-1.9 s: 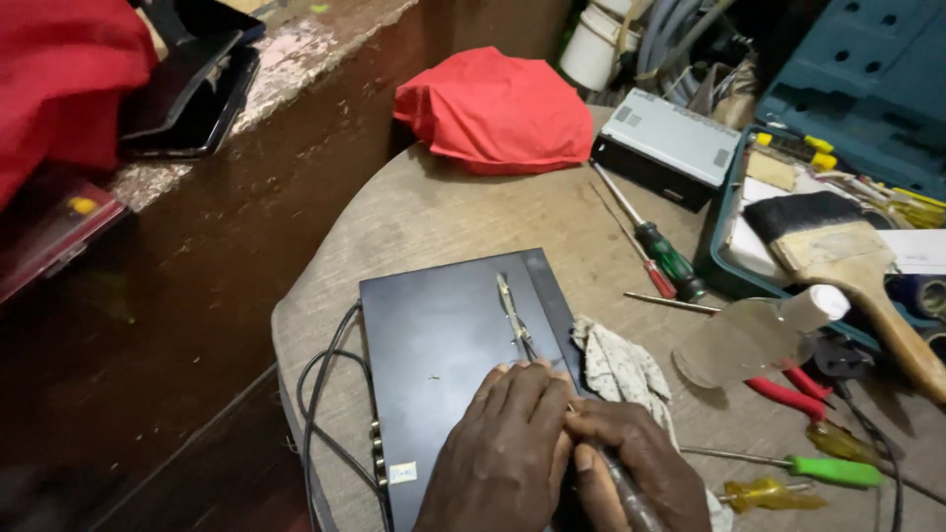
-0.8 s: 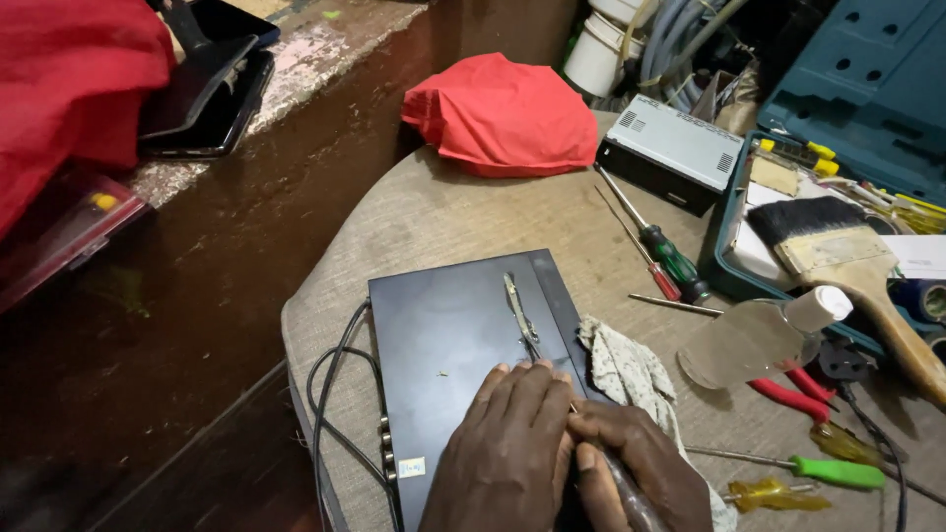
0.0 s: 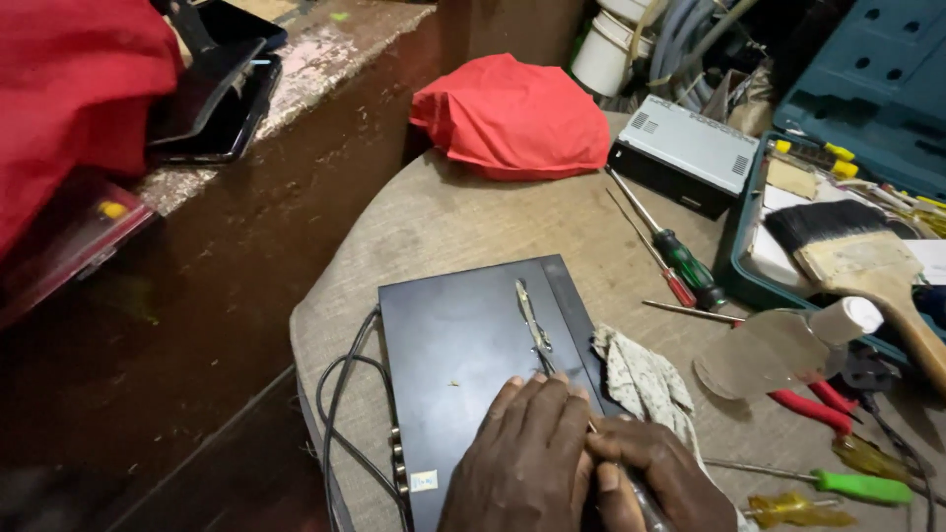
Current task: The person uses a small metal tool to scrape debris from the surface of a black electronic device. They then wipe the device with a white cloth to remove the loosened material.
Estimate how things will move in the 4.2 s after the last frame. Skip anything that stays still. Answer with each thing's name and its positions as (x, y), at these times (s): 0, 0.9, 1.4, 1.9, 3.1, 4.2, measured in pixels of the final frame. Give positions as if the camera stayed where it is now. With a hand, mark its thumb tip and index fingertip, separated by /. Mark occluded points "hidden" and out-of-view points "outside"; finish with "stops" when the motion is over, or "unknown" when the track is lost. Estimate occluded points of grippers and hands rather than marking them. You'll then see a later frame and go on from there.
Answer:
left hand: (599, 453)/(586, 396) (595, 443)/(587, 385) stops

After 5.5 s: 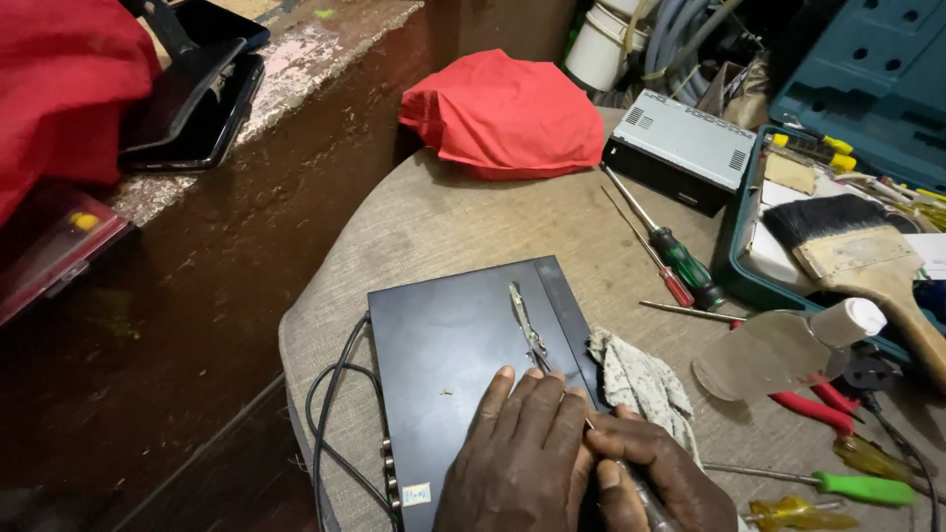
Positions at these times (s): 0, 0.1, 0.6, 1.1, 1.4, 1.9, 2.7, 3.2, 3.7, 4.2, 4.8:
right hand: (614, 455)/(593, 434) (610, 456)/(586, 434) (595, 462)/(579, 421) (599, 459)/(580, 429) (591, 456)/(571, 419) (603, 452)/(580, 429) (605, 452)/(582, 430) (609, 462)/(588, 436) (602, 458)/(581, 426) (614, 468)/(595, 441) (617, 461)/(593, 439)

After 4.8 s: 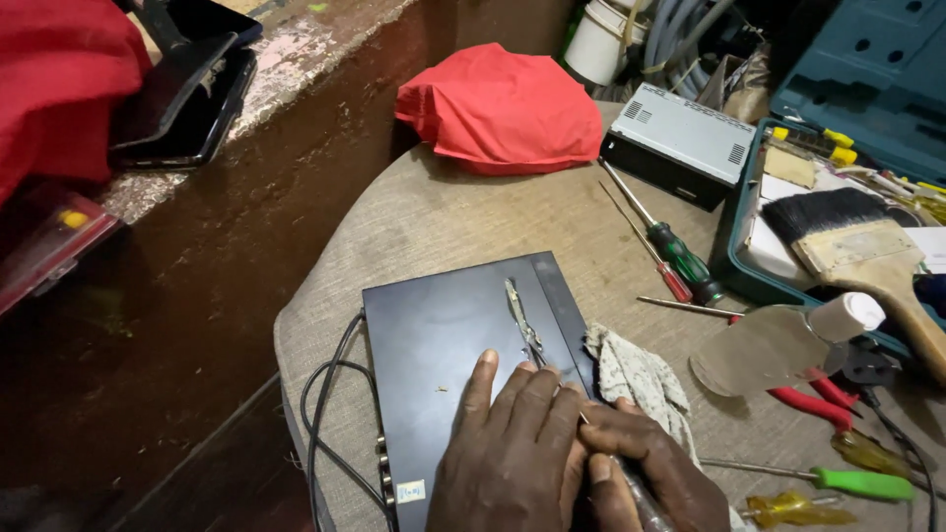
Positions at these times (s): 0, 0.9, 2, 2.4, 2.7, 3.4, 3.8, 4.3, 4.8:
right hand: (607, 454)/(583, 432) (602, 459)/(581, 433) (601, 456)/(581, 428) (592, 456)/(574, 422) (617, 472)/(596, 439) (616, 456)/(588, 438) (614, 455)/(586, 437) (608, 455)/(585, 431) (617, 458)/(597, 426)

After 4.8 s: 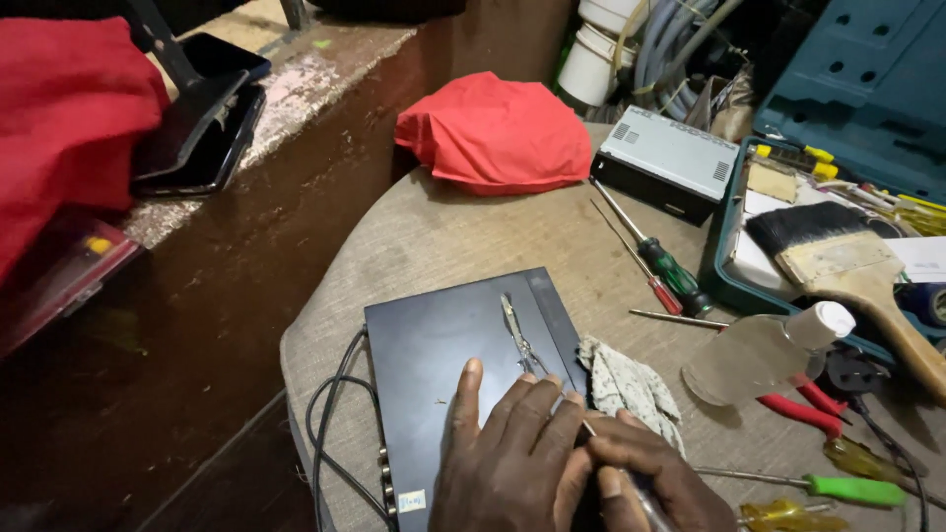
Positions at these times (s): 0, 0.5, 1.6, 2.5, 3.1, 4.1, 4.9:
screwdriver with clear brownish handle: (606, 451) (645, 446) (622, 446) (585, 424) (590, 447) (599, 454) (601, 452)
left hand: (593, 449)/(580, 403) (531, 363)/(524, 352) (489, 299)/(485, 312) (543, 408)/(541, 401) (567, 447)/(571, 392) (580, 449)/(595, 400) (588, 445)/(593, 400)
right hand: (612, 467)/(593, 437) (650, 454)/(631, 434) (616, 458)/(609, 440) (566, 439)/(569, 423) (582, 466)/(556, 439) (593, 443)/(556, 449) (593, 441)/(559, 451)

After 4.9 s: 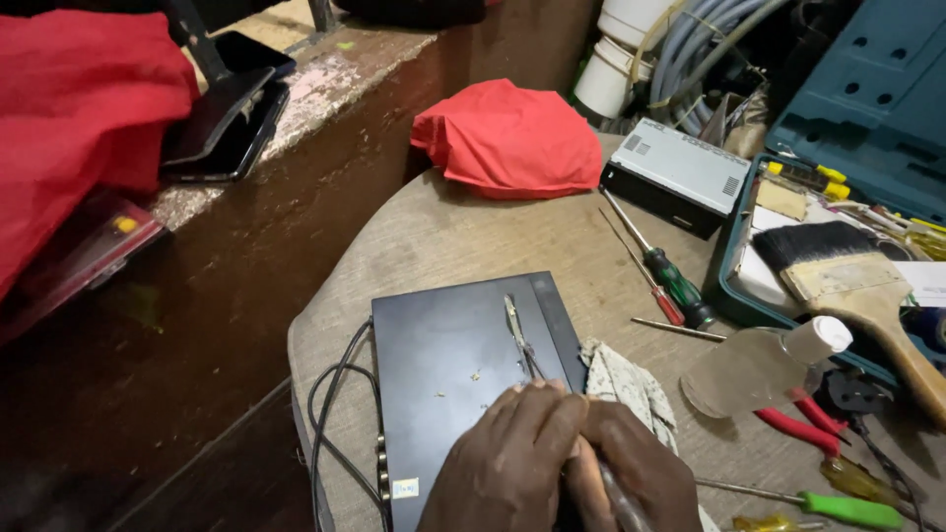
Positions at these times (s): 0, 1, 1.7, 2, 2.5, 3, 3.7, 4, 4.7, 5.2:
left hand: (576, 440)/(583, 397) (569, 431)/(579, 390) (569, 439)/(579, 399) (562, 437)/(579, 399) (564, 432)/(576, 392) (552, 433)/(575, 394) (557, 429)/(576, 392) (561, 434)/(577, 399) (550, 437)/(575, 391) (549, 435)/(574, 383)
right hand: (579, 433)/(545, 443) (569, 427)/(545, 423) (565, 426)/(538, 437) (567, 429)/(545, 443) (567, 425)/(533, 434) (568, 417)/(536, 433) (571, 418)/(539, 418) (574, 425)/(545, 437) (571, 423)/(547, 427) (567, 419)/(541, 418)

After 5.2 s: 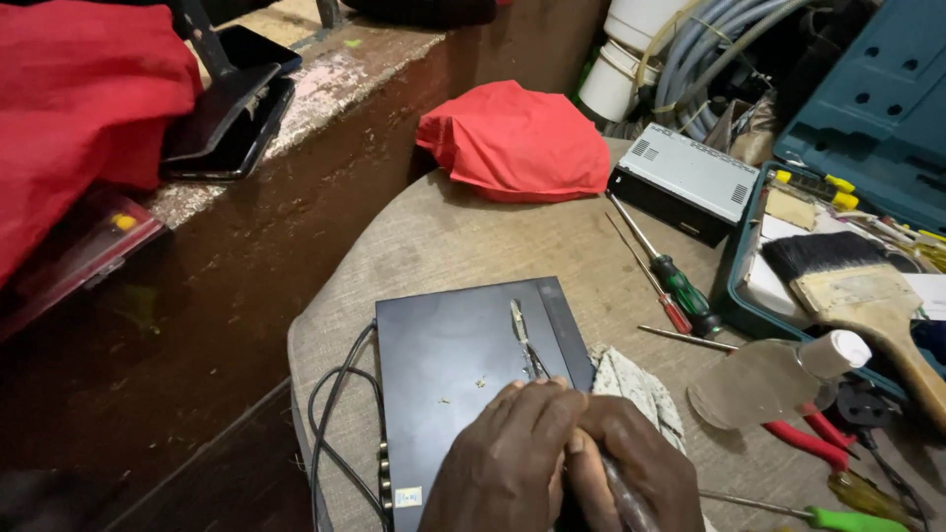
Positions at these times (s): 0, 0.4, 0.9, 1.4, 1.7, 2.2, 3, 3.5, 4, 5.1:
screwdriver with clear brownish handle: (593, 442) (594, 446) (593, 444) (598, 453) (597, 447) (593, 440) (601, 443) (597, 434) (593, 430) (588, 418)
left hand: (556, 446)/(584, 394) (563, 448)/(585, 399) (558, 444)/(583, 399) (559, 443)/(585, 406) (555, 439)/(582, 400) (559, 436)/(577, 400) (572, 443)/(587, 390) (573, 443)/(589, 394) (559, 439)/(581, 389) (547, 455)/(578, 376)
right hand: (578, 434)/(550, 431) (585, 436)/(550, 438) (576, 442)/(554, 432) (580, 449)/(560, 437) (578, 440)/(553, 427) (574, 437)/(556, 416) (586, 434)/(556, 414) (585, 426)/(556, 424) (576, 428)/(549, 407) (574, 436)/(556, 394)

